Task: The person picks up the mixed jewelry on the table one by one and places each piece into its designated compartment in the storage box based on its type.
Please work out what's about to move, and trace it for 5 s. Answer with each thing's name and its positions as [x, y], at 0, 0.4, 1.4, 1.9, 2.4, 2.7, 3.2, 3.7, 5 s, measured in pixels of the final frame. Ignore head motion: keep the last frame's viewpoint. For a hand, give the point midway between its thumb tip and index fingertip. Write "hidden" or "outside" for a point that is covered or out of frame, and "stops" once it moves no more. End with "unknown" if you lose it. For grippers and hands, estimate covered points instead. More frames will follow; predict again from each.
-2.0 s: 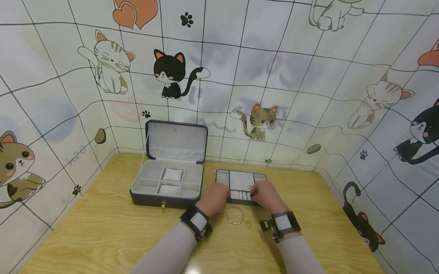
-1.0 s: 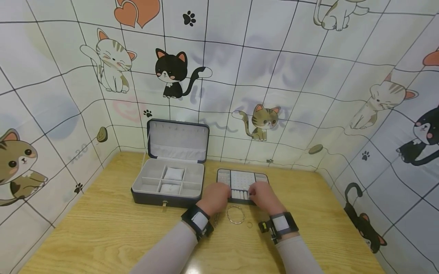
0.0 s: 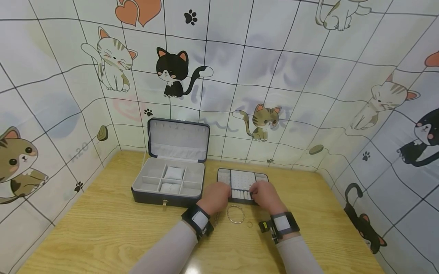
right hand: [255, 194] [255, 196] [255, 195] [255, 195] [255, 196] [255, 196] [256, 194] [259, 194] [255, 219]

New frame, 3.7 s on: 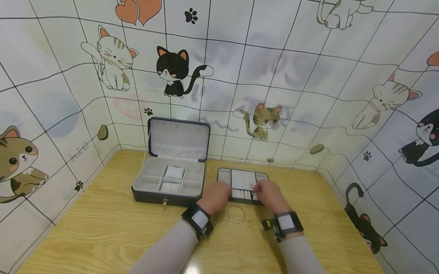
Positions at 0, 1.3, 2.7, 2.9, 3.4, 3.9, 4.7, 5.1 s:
small gold ring: [250, 224] hidden hidden hidden [247, 212] [249, 195] [247, 191] [248, 191]
right hand: [259, 193] [255, 218] [256, 218] [255, 218] [254, 213] [254, 199] [252, 194] [251, 194]

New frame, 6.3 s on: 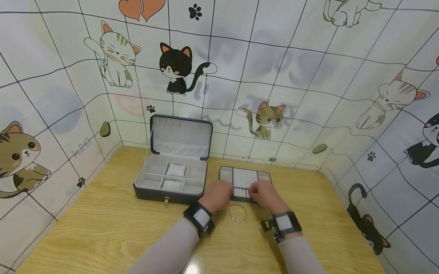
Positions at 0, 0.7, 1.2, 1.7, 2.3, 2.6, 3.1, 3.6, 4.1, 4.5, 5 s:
right hand: [252, 195] [252, 193] [253, 193] [254, 193] [254, 194] [253, 194] [253, 195] [256, 194] [249, 198] [250, 203] [250, 204]

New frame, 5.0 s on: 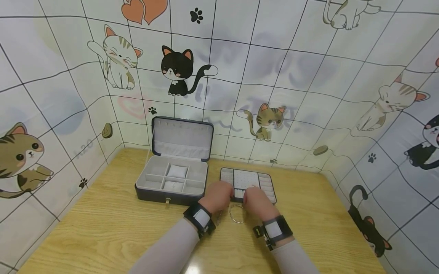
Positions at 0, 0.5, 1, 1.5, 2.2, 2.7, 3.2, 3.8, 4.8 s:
gold bangle: [238, 215] [238, 215] [238, 215] [239, 215] [239, 216] [239, 215] [241, 209] [244, 200] [240, 196]
left hand: [230, 198] [230, 198] [230, 199] [230, 199] [231, 198] [230, 199] [230, 199] [230, 199] [236, 187]
right hand: [250, 205] [249, 209] [248, 206] [248, 205] [245, 206] [246, 207] [248, 204] [252, 196] [249, 192]

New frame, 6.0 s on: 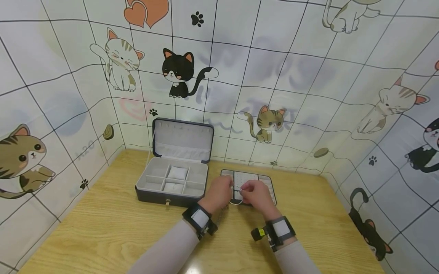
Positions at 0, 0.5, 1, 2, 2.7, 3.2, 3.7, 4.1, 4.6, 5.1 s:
gold bangle: [236, 196] [235, 195] [228, 189] [201, 175] [193, 184] [193, 187] [194, 189] stops
left hand: [233, 188] [232, 185] [228, 180] [206, 167] [193, 173] [191, 179] [193, 182] [196, 184] stops
right hand: [243, 191] [243, 190] [239, 185] [220, 200] [210, 197] [204, 196] stops

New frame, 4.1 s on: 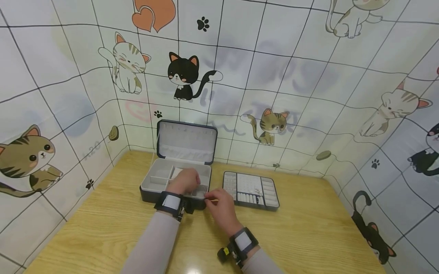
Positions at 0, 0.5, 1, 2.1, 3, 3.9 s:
thin silver chain bracelet: [224, 219] [224, 219] [224, 219] [224, 219] [223, 220] [226, 208]
left hand: [199, 185] [202, 185] [200, 185] [204, 183] [206, 182] [212, 179]
right hand: [207, 198] [208, 198] [208, 198] [227, 202] [229, 215] [230, 206]

